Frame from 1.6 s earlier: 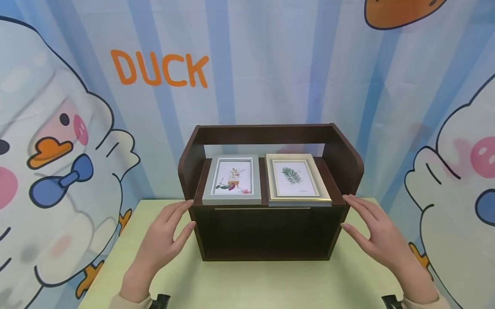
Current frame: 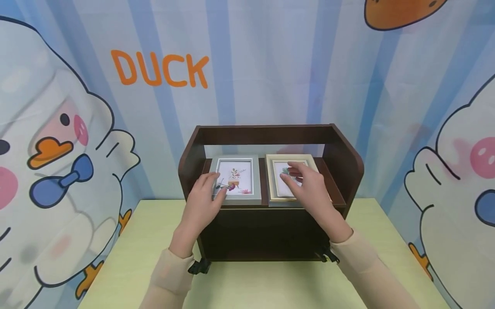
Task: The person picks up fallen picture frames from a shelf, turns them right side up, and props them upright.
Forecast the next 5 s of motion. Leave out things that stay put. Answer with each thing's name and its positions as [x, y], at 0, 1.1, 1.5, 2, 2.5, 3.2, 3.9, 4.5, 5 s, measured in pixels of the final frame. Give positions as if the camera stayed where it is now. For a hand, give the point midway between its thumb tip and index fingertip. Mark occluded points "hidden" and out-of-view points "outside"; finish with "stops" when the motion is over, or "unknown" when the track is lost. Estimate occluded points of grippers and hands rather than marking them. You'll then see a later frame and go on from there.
gray picture frame with flower print: [234, 179] [234, 179] [235, 180] [236, 178] [236, 174] [237, 164] [235, 158] stops
left hand: [224, 179] [218, 171] [216, 170] [213, 171] [214, 171] [213, 165] [212, 161] [212, 160] [214, 164]
right hand: [280, 170] [254, 175] [254, 170] [257, 169] [259, 167] [260, 164] [259, 159] stops

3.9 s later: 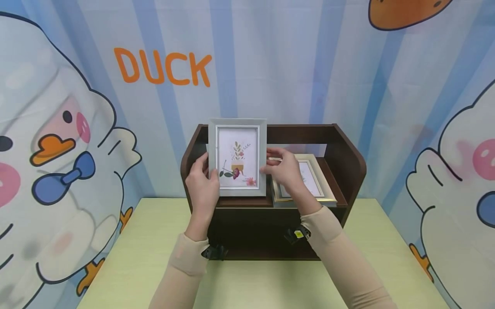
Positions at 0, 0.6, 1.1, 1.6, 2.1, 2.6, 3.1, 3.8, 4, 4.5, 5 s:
gray picture frame with flower print: [237, 157] [237, 157] [237, 157] [237, 155] [237, 154] [239, 154] [240, 153] [244, 153] [244, 153] [249, 154] [251, 155]
left hand: [214, 160] [214, 159] [216, 163] [217, 167] [219, 169] [226, 172] [233, 174] [242, 176] [244, 176] [251, 177] [257, 178]
right hand: [261, 158] [261, 157] [261, 158] [262, 155] [268, 145] [267, 138] [267, 133] [262, 128] [257, 128] [247, 133] [248, 138]

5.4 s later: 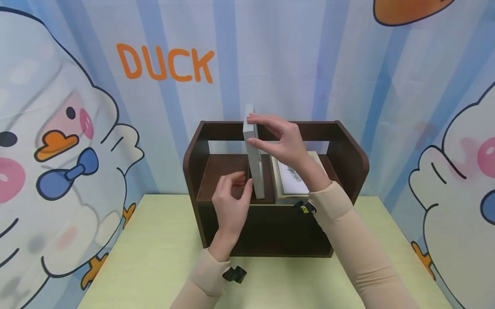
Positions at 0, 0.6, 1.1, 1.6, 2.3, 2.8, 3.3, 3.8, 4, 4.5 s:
gray picture frame with flower print: [254, 153] [254, 153] [252, 153] [248, 153] [244, 155] stops
left hand: [249, 176] [250, 181] [241, 180] [228, 176] [221, 176] [220, 176] [226, 168] [237, 160] [239, 159] [241, 157]
right hand: [250, 134] [250, 134] [246, 135] [240, 135] [231, 138] [228, 138] [236, 131] [249, 130] [250, 132] [246, 138]

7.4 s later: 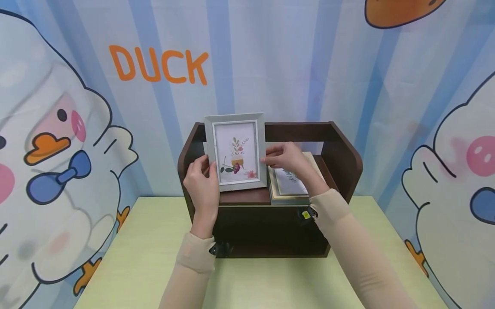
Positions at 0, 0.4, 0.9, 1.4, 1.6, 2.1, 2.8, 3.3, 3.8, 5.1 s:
gray picture frame with flower print: [237, 153] [234, 152] [230, 152] [226, 152] stops
left hand: [215, 158] [213, 159] [210, 160] [208, 160] [209, 160] [213, 159] [257, 168] [268, 179] [273, 180] [268, 176]
right hand: [260, 157] [258, 158] [255, 158] [251, 158] [250, 157] [254, 158] [297, 159] [309, 165] [311, 168] [313, 166]

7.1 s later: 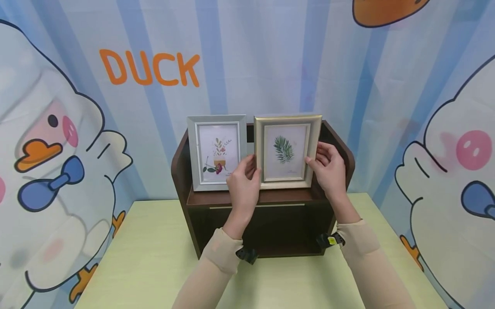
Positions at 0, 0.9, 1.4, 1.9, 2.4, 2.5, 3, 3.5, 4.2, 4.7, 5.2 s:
gold picture frame with leaf print: [286, 152] [288, 150] [288, 150] [288, 148] [287, 148] [286, 148] [287, 148] [290, 149] [294, 152] stops
left hand: [257, 160] [260, 162] [265, 165] [269, 167] [273, 169] [273, 169] [278, 170] [284, 172] [295, 177] [287, 178] [288, 180]
right hand: [306, 150] [307, 145] [308, 140] [308, 134] [308, 125] [307, 124] [294, 124] [287, 131] [289, 132] stops

